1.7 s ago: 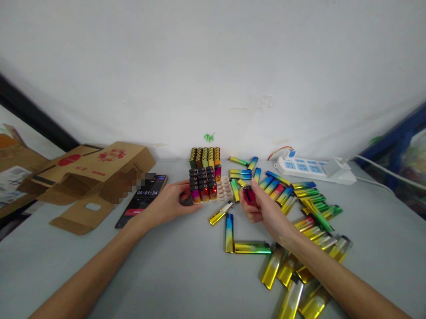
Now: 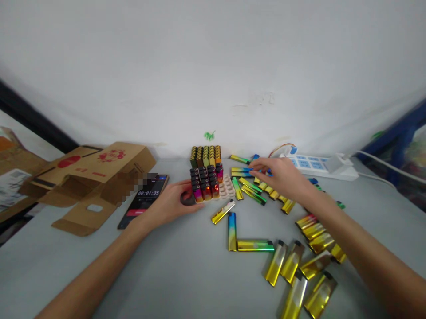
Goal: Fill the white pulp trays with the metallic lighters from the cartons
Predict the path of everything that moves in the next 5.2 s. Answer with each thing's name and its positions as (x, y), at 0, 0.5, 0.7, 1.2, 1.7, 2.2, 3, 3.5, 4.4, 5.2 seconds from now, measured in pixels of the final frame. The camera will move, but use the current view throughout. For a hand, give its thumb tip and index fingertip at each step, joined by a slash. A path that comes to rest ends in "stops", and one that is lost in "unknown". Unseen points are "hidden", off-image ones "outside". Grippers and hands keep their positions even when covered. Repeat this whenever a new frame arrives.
red and gold lighter: (306, 222) (306, 222) (303, 215) (282, 189) (252, 184) (259, 188) (259, 191) (229, 179) (221, 178) (221, 178)
right hand: (250, 173)/(246, 173) (313, 216)/(303, 209) (308, 216)/(299, 215) (285, 198)/(280, 191) (248, 178)/(242, 185) (254, 176)/(257, 196) (257, 172)/(248, 192) (226, 175)/(230, 173) (237, 175)/(234, 171) (273, 190)/(283, 184)

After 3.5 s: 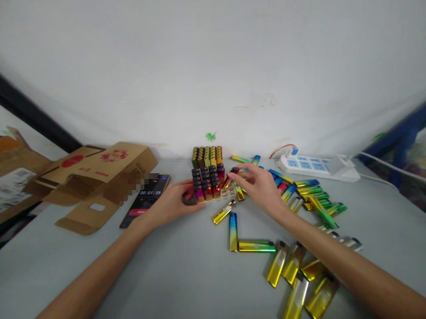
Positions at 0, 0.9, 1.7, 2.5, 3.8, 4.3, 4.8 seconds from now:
red and gold lighter: (282, 189) hidden (280, 189) (274, 181) (271, 188) (238, 186) (226, 182)
right hand: (227, 176)/(231, 174) (238, 176)/(235, 172) (274, 191)/(284, 184) (269, 182)/(270, 172) (265, 175)/(269, 194) (237, 181)/(238, 179) (224, 183)/(223, 180)

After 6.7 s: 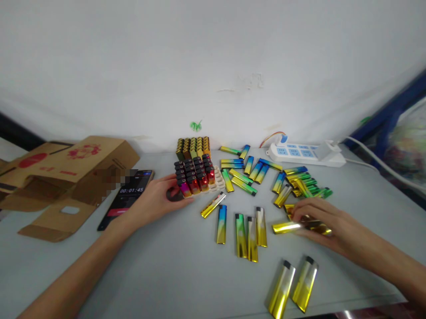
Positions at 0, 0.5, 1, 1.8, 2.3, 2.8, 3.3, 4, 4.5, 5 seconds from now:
silver and gold lighter: (288, 228) (273, 193) (244, 172) (249, 178) (214, 180) (210, 179) stops
silver and gold lighter: (305, 284) (305, 284) (305, 284) (305, 284) (305, 284) (305, 284) (305, 284) (284, 243) (275, 226) (247, 185)
silver and gold lighter: (282, 289) (282, 289) (282, 289) (282, 289) (282, 289) (282, 289) (282, 289) (258, 197) (253, 201) (253, 201)
right hand: (297, 230)/(292, 224) (275, 194)/(272, 188) (245, 161)/(238, 174) (251, 160)/(238, 177) (217, 181)/(215, 174) (214, 183)/(213, 174) (292, 266)/(277, 237) (265, 238)/(255, 208) (298, 239)/(267, 227) (244, 190)/(240, 175)

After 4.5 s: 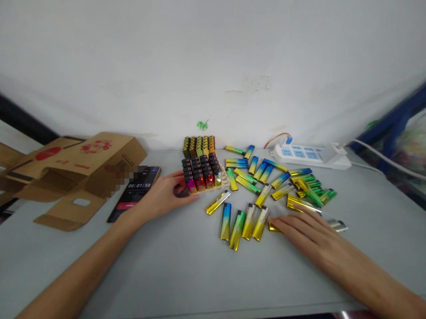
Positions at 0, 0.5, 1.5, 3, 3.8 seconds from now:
silver and gold lighter: (280, 224) (253, 183) (253, 178) (224, 167) (222, 166)
right hand: (301, 239)/(271, 226) (250, 189)/(246, 174) (245, 169)/(255, 190) (222, 165)/(220, 164) (245, 186)/(246, 182)

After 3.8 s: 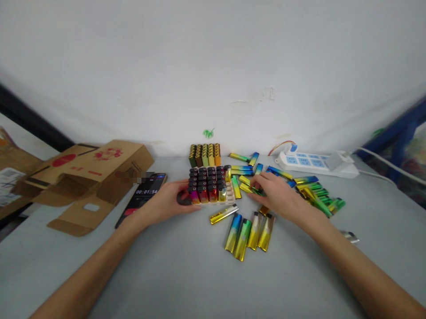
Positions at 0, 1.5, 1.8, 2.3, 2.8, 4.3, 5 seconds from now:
blue and gold lighter: (233, 232) (233, 232) (233, 232) (232, 212) (236, 195) hidden (232, 175)
right hand: (250, 193)/(251, 189) (238, 213)/(245, 203) (219, 259)/(236, 215) (236, 225)/(228, 196) (236, 216)/(232, 182) unknown

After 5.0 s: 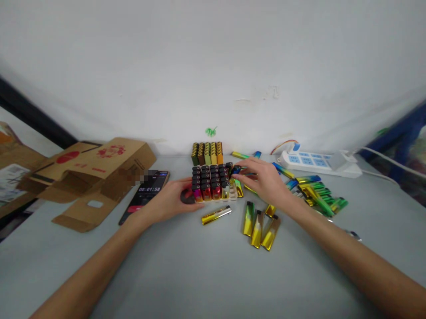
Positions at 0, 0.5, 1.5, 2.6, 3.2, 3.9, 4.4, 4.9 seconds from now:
blue and gold lighter: (309, 180) (309, 180) (302, 180) (260, 182) (267, 186) (238, 178) (234, 177) (232, 176)
right hand: (233, 175)/(232, 171) (234, 179)/(233, 169) (291, 187)/(290, 183) (254, 181)/(251, 181) (254, 180)/(266, 197) (236, 182)/(234, 177) (234, 180)/(231, 180) (236, 181)/(237, 179)

